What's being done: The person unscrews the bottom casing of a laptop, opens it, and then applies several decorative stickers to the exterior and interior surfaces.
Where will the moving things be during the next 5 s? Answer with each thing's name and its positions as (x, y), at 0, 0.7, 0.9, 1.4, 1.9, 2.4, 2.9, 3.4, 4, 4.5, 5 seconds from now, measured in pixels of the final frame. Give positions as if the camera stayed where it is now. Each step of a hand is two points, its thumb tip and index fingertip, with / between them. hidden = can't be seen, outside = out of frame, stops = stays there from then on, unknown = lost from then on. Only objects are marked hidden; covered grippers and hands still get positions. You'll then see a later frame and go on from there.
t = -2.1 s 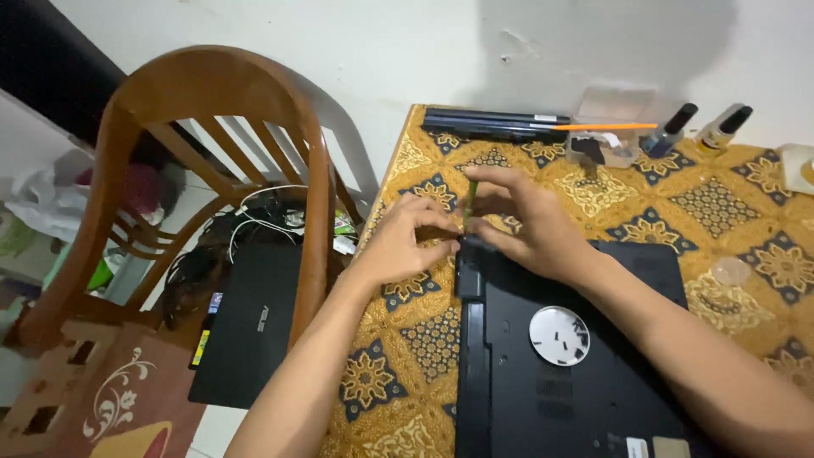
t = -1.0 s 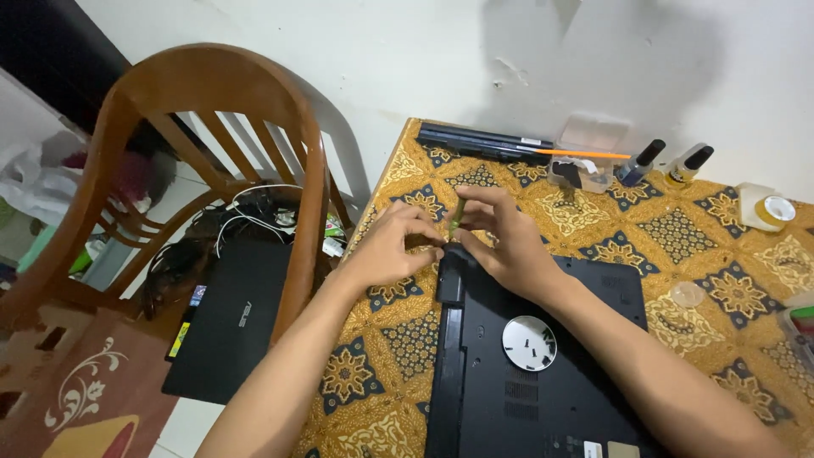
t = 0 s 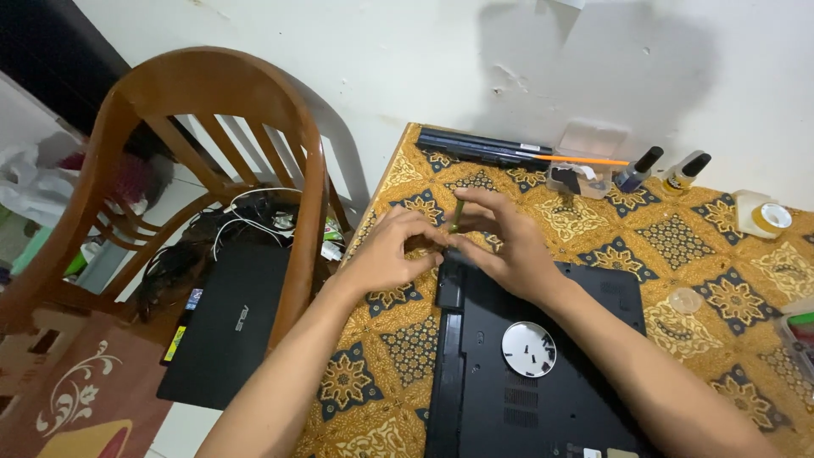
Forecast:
green precision screwdriver: (457, 216) (460, 216) (463, 217) (466, 216) (464, 216) (467, 218) (560, 202) (482, 222) (463, 245) stops
left hand: (443, 260)/(444, 246) (441, 260)/(446, 247) (442, 260)/(446, 246) (443, 257)/(448, 244) (441, 257)/(448, 245) (444, 255)/(447, 247) (522, 342)/(520, 323) (444, 260)/(452, 248) stops
right hand: (452, 239)/(457, 186) (457, 242)/(466, 186) (463, 236)/(470, 188) (464, 233)/(476, 185) (464, 237)/(473, 187) (463, 232)/(483, 184) (546, 214)/(597, 169) (479, 242)/(491, 192) (469, 258)/(468, 226) (469, 261)/(469, 226) (467, 261)/(462, 221)

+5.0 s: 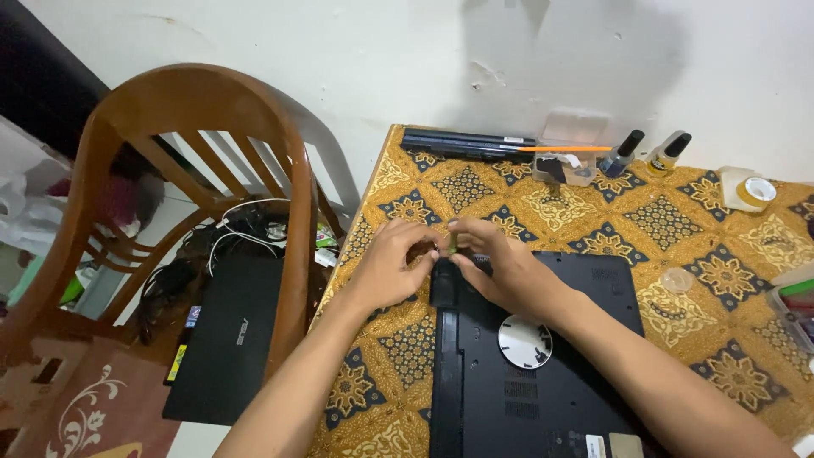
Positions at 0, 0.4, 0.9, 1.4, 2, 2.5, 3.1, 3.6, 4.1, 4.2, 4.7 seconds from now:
green precision screwdriver: (453, 242) (455, 239) (444, 252) (450, 244) (453, 241) (438, 260) (439, 263) (543, 242) (563, 303) (562, 306) (684, 300)
small round white screw dish: (525, 341) (525, 341) (525, 341) (525, 341) (525, 341) (525, 341) (525, 341) (525, 341) (523, 341) (523, 342) (626, 328)
left hand: (437, 257)/(446, 248) (437, 257)/(447, 246) (435, 257)/(442, 245) (436, 256)/(444, 245) (435, 258)/(443, 247) (432, 254)/(442, 241) (417, 250)/(439, 245) stops
right hand: (457, 258)/(448, 218) (460, 256)/(453, 217) (450, 265)/(439, 243) (458, 258)/(451, 226) (449, 261)/(453, 211) (445, 274)/(433, 239) (442, 273)/(439, 238) (552, 273)/(524, 268) (519, 376)/(528, 308) (520, 374)/(528, 315) (615, 357)/(633, 304)

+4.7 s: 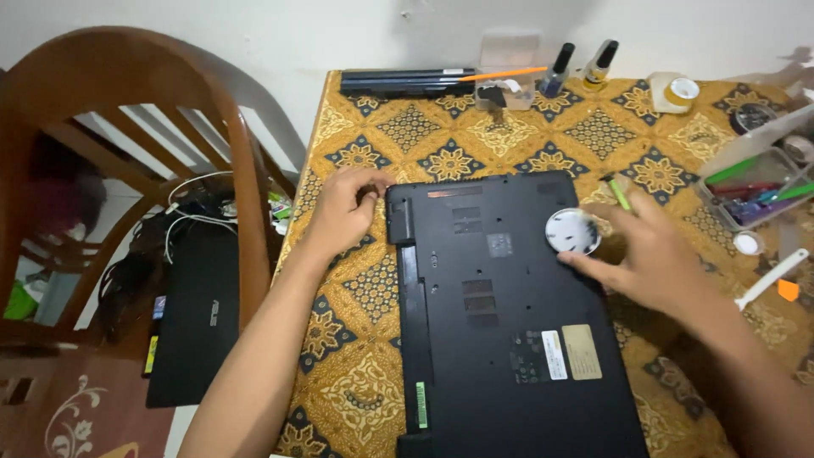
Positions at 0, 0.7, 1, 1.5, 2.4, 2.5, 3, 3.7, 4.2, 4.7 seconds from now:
green precision screwdriver: (619, 196) (701, 184) (699, 185) (707, 176) (620, 220) stops
small round white screw dish: (572, 233) (649, 207) stops
left hand: (368, 196)/(396, 182) (368, 195)/(395, 183) (365, 198)/(394, 183) (364, 194)/(393, 185) (399, 194)/(390, 187) (407, 187)/(401, 179) (389, 182)/(385, 187) (381, 189)/(384, 189) (370, 195)/(381, 190) (384, 192)/(391, 189)
right hand: (564, 260)/(577, 210) (635, 223)/(663, 183) (634, 220)/(662, 183) (669, 206)/(659, 184) (579, 222)/(595, 214) (584, 225)/(600, 210) (590, 227)/(597, 212) (584, 231)/(592, 211) stops

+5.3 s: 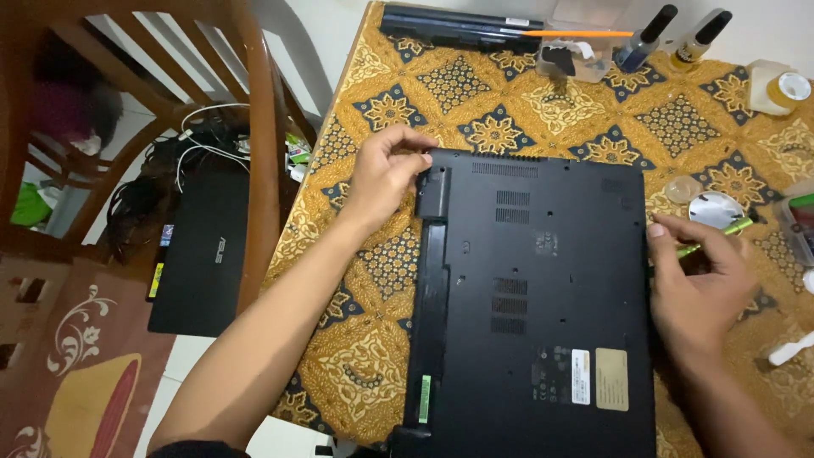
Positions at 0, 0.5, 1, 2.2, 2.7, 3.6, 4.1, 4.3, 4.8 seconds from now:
black Acer laptop with stickers: (534, 323) (536, 322) (542, 319) (535, 316) (534, 320) (527, 319) (534, 347) (575, 357) (516, 134)
green precision screwdriver: (707, 240) (701, 236) (711, 222) (729, 295) (784, 309) outside stops
left hand: (429, 160)/(433, 152) (433, 162)/(436, 150) (439, 168)/(441, 147) (443, 175)/(445, 139) (443, 177)/(444, 140) (466, 158)/(455, 132) (450, 155)/(459, 182) (419, 138)/(440, 174) (109, 175)/(191, 84)
right hand: (659, 228)/(664, 216) (648, 229)/(650, 216) (649, 226)/(653, 219) (704, 309)/(687, 288) unknown

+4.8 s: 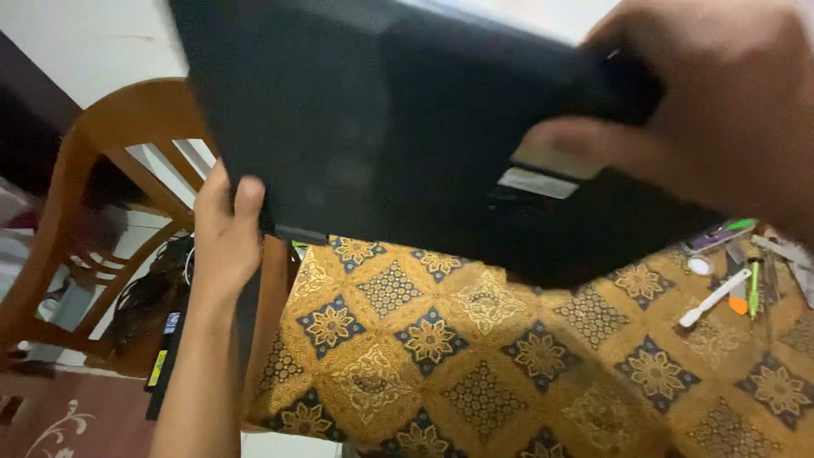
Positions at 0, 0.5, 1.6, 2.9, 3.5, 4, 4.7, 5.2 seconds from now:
black Acer laptop with stickers: (439, 140) (452, 208) (466, 232) (464, 227) (462, 263) (457, 266) (456, 264) (461, 260)
left hand: (256, 180)/(276, 150) (282, 236)/(283, 202) (323, 236)/(330, 208) (313, 302)/(295, 264) (327, 366)/(321, 355) (329, 375)/(318, 359) (333, 371)/(326, 335) (341, 367)/(323, 342)
right hand: (544, 145)/(598, 61) (493, 219)/(519, 178) (525, 253)/(515, 260) (511, 243)/(497, 238) (504, 323)/(491, 307) (491, 349)/(484, 311) (484, 350)/(476, 295) (488, 348)/(481, 292)

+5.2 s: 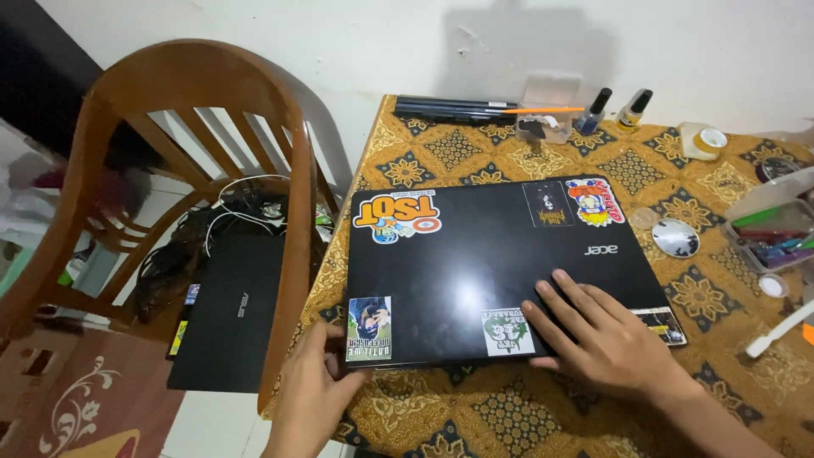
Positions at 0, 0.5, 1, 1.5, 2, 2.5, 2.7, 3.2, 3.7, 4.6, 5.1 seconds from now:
black Acer laptop with stickers: (502, 267) (510, 253) (493, 256) (492, 230) (485, 215) (483, 206) (483, 208) (485, 208) (487, 207) (479, 218) (479, 210)
left hand: (365, 373)/(346, 344) (382, 353)/(353, 322) (376, 356)/(356, 300) (375, 356)/(351, 303) (374, 357)/(350, 305) (377, 354)/(352, 304) (377, 355)/(352, 305) (377, 353)/(353, 304) (377, 352)/(355, 300) (521, 207)/(494, 194) (508, 191)/(493, 194)
right hand: (526, 366)/(525, 307) (548, 326)/(553, 277) (557, 232)/(585, 211) (556, 96)/(615, 104) (523, 10)/(558, 14) outside/(547, 17) outside/(547, 15) outside/(522, 1) outside (619, 297)/(636, 284) (618, 297)/(633, 293)

